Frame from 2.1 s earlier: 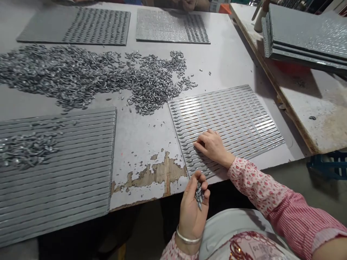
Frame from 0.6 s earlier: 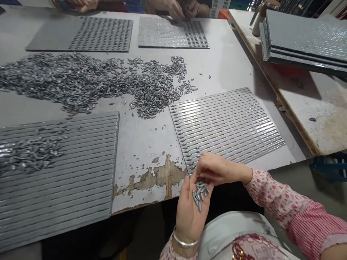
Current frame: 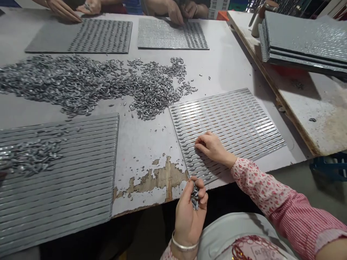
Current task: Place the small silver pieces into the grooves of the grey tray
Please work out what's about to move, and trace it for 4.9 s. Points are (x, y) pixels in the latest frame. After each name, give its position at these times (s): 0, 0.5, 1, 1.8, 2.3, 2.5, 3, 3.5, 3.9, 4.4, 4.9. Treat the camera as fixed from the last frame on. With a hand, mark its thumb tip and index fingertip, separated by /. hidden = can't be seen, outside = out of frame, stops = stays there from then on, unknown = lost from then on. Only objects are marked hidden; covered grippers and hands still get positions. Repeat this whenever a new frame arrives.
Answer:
handful of small silver pieces: (195, 196) (201, 201) (218, 204) (216, 204) (214, 205) (215, 204) (214, 200) (215, 204) stops
left hand: (193, 183)/(195, 180) (202, 182)/(202, 181) (218, 190)/(220, 188) (219, 190)/(216, 187) (216, 190)/(218, 184) (216, 189)/(215, 187) (213, 186)/(214, 183) (216, 188)/(217, 187) (216, 189)/(215, 188) (218, 190)/(216, 187) (216, 187)/(213, 185)
right hand: (196, 145)/(197, 147) (201, 153)/(201, 154) (226, 184)/(226, 185) (223, 192)/(224, 190) (217, 167)/(221, 168) (218, 167)/(223, 168) (223, 179)/(221, 179) (215, 164)/(215, 166) (217, 166)/(220, 166) (217, 171)/(221, 170) (220, 188)/(221, 186)

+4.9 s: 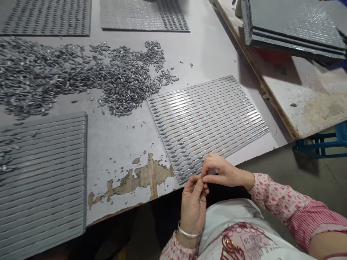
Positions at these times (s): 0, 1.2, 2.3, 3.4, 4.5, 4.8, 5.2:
handful of small silver pieces: (200, 199) (198, 196) (196, 196) (193, 193) stops
left hand: (201, 181)/(198, 178) (196, 176)/(197, 173) (195, 177)/(194, 173) (194, 178)/(195, 172) (192, 175)/(192, 169) (193, 175)/(194, 172) (190, 172)/(190, 172)
right hand: (204, 182)/(206, 178) (202, 174)/(200, 172) (200, 177)/(201, 174) (195, 147)/(194, 147) (194, 144)/(194, 146) (193, 142)/(193, 143) (193, 169)/(192, 165)

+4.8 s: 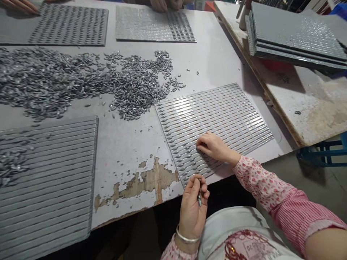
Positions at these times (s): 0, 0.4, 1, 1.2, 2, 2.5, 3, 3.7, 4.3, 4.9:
handful of small silver pieces: (200, 199) (198, 197) (197, 196) (197, 196) (192, 195) (190, 195) (189, 197) (192, 194) (189, 194) (187, 194)
left hand: (199, 180)/(199, 177) (196, 177)/(196, 176) (196, 182)/(197, 172) (195, 182)/(196, 172) (181, 178)/(189, 165) (186, 179)/(191, 169) (187, 179)/(190, 177) (188, 174)/(189, 170) (188, 175)/(187, 165) (185, 176)/(186, 173)
right hand: (198, 146)/(199, 148) (199, 174)/(198, 170) (195, 142)/(199, 143) (197, 142)/(200, 142) (185, 146)/(188, 145) (200, 154)/(197, 156) (193, 140)/(194, 141) (196, 163)/(197, 162) (192, 177)/(190, 177) (181, 141)/(183, 141)

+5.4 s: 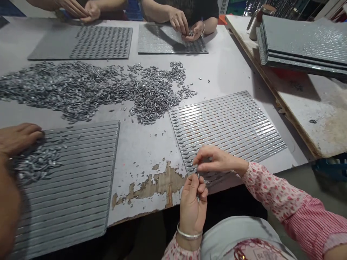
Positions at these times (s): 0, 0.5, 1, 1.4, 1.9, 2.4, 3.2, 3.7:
handful of small silver pieces: (198, 196) (196, 198) (196, 193) (182, 197) (182, 200) (189, 190) (185, 194) (192, 193)
left hand: (197, 176)/(196, 179) (196, 180)/(195, 172) (187, 175)/(195, 164) (174, 181)/(178, 175) (180, 185)/(180, 176) (182, 175)/(187, 165) (184, 180)/(184, 168) (188, 177)/(189, 166)
right hand: (196, 169)/(195, 167) (202, 142)/(205, 143) (198, 176)/(196, 170) (200, 150)/(201, 148) (192, 142)/(192, 144) (193, 157)/(193, 157) (202, 138)/(204, 139) (199, 137)/(204, 139)

